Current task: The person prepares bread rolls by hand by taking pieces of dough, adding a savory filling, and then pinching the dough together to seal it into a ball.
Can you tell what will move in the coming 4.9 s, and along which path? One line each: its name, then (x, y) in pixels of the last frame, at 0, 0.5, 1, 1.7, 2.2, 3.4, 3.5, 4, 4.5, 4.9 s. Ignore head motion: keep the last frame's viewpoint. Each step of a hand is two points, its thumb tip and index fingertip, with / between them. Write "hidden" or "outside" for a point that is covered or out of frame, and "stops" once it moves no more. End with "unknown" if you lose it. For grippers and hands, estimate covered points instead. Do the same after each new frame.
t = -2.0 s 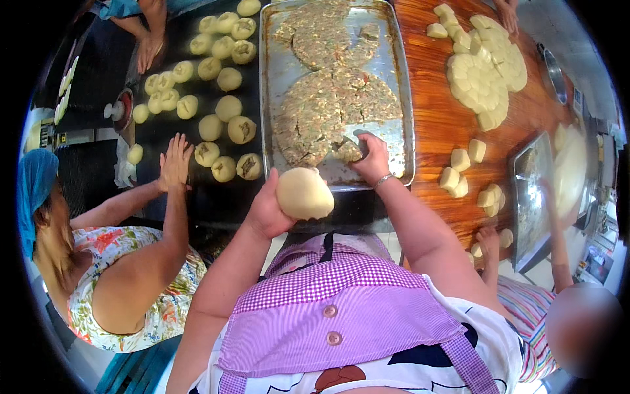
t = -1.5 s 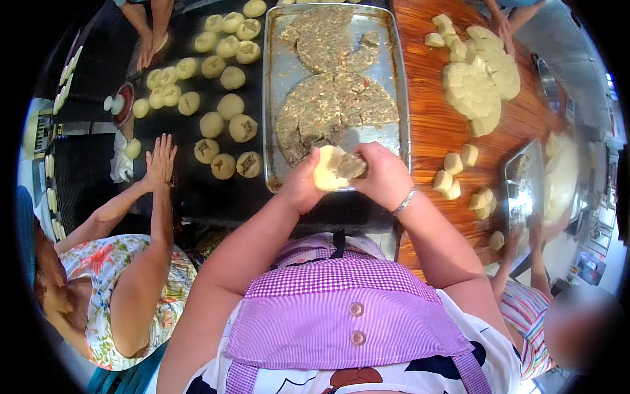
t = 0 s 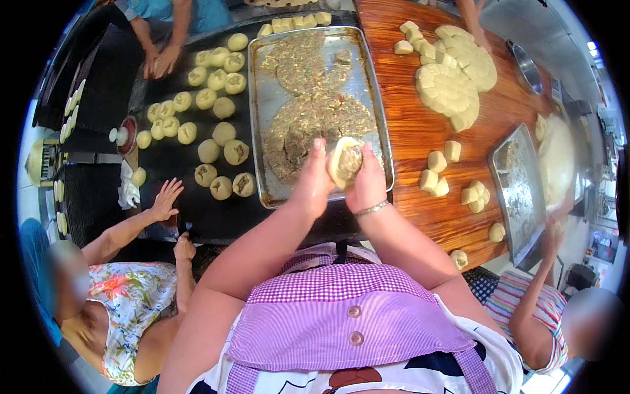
pale dough piece: (345, 163) (345, 167) (348, 173) (349, 179) (342, 182) (325, 190) (330, 199) (331, 218) (325, 225) (330, 212)
brown chunk of filling: (349, 161) (343, 174) hidden hidden (340, 177) (331, 180) (333, 185) (333, 201) (325, 210) (327, 199)
left hand: (316, 141)/(340, 142) (333, 166)/(336, 154) (334, 164)/(337, 152) (330, 164)/(336, 154) (315, 165)/(334, 163) (340, 192)/(330, 149) (341, 197)/(342, 159) (353, 231)/(355, 189) (352, 232)/(349, 188) (350, 217)/(333, 163)
right hand: (366, 145)/(348, 147) (351, 162)/(343, 154) (350, 166)/(349, 153) (340, 173)/(341, 157) (328, 179)/(335, 161) (370, 163)/(334, 151) (376, 159)/(338, 148) (368, 164)/(318, 175) (349, 172)/(319, 171) (355, 155)/(315, 165)

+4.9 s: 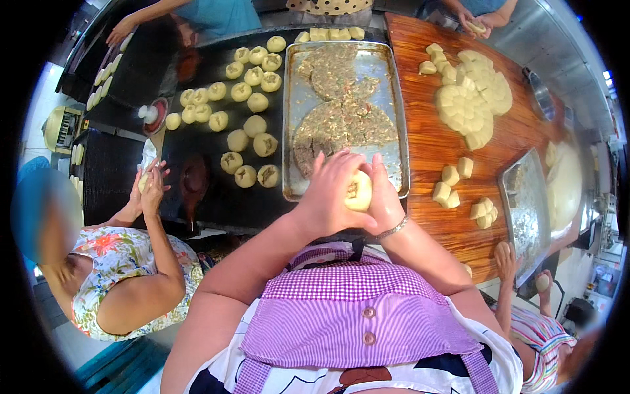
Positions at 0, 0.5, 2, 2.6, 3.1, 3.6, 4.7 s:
pale dough piece: (357, 191) (355, 192) (300, 173) (228, 112) (235, 109) stops
pale dough piece: (451, 200) (451, 200) (451, 200) (451, 200) (449, 201) (443, 229) (429, 223)
left hand: (370, 206)/(361, 156) (368, 196)/(356, 150) (288, 156)/(303, 157) (244, 117)/(237, 106) (333, 198)/(337, 186) (340, 191)/(345, 182) (343, 206)/(347, 199)
right hand: (380, 154)/(344, 158) (376, 147)/(334, 163) (326, 149)/(300, 151) (431, 205)/(451, 203) (440, 205)/(450, 198) (434, 234)/(455, 218) (432, 219)/(441, 210)

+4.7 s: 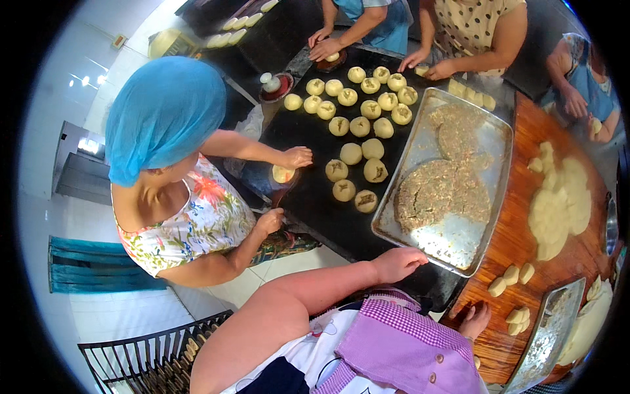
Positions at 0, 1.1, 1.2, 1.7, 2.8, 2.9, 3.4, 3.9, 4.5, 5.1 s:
pale dough piece: (471, 311) (471, 309) (469, 311) hidden (466, 312) (466, 312) (469, 312) (469, 317) (455, 272) (377, 246)
left hand: (418, 266)/(424, 262) (412, 267)/(418, 262) (413, 266)/(418, 262) (408, 262)/(414, 257) (403, 268)/(409, 263) unknown
right hand: (474, 309)/(485, 305) (478, 297)/(494, 295) (481, 300)/(496, 299) (472, 301)/(492, 299) (455, 307)/(478, 302) (455, 308)/(477, 303) (460, 311)/(482, 310) (475, 317)/(473, 317) (460, 272)/(463, 268) (421, 239)/(431, 227)

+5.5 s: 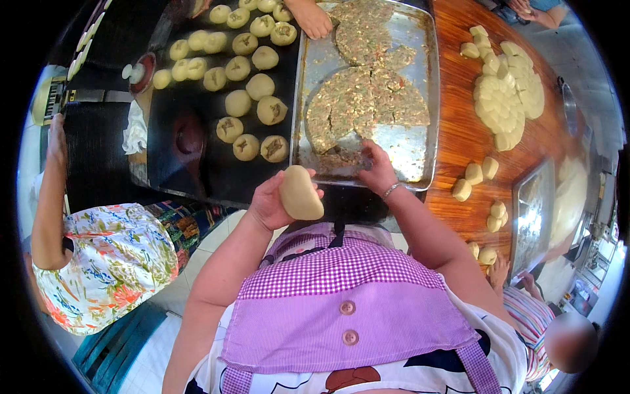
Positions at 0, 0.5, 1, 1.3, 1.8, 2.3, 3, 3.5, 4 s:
pale dough piece: (300, 193) (305, 192) (341, 180) (357, 180) (379, 173) (388, 174) (391, 183) (383, 170) (377, 155)
brown chunk of filling: (343, 158) (342, 166) (365, 178) (366, 181) (386, 179) (399, 191) (398, 210) (384, 194) (377, 172)
left hand: (278, 169)/(311, 170) (282, 168)/(314, 169) (324, 155)/(348, 158) (361, 162)/(371, 155) (383, 163)/(387, 154) (396, 173)/(390, 154) (390, 179)/(390, 165) (375, 162)/(379, 145) (365, 150)/(369, 132)
right hand: (360, 170)/(363, 145) (362, 177)/(346, 151) (367, 188)/(368, 159) (369, 191)/(367, 161) (412, 149)/(375, 150) (403, 163)/(387, 155) (399, 175)/(385, 162) (392, 165)/(381, 150) (390, 143)/(371, 138)

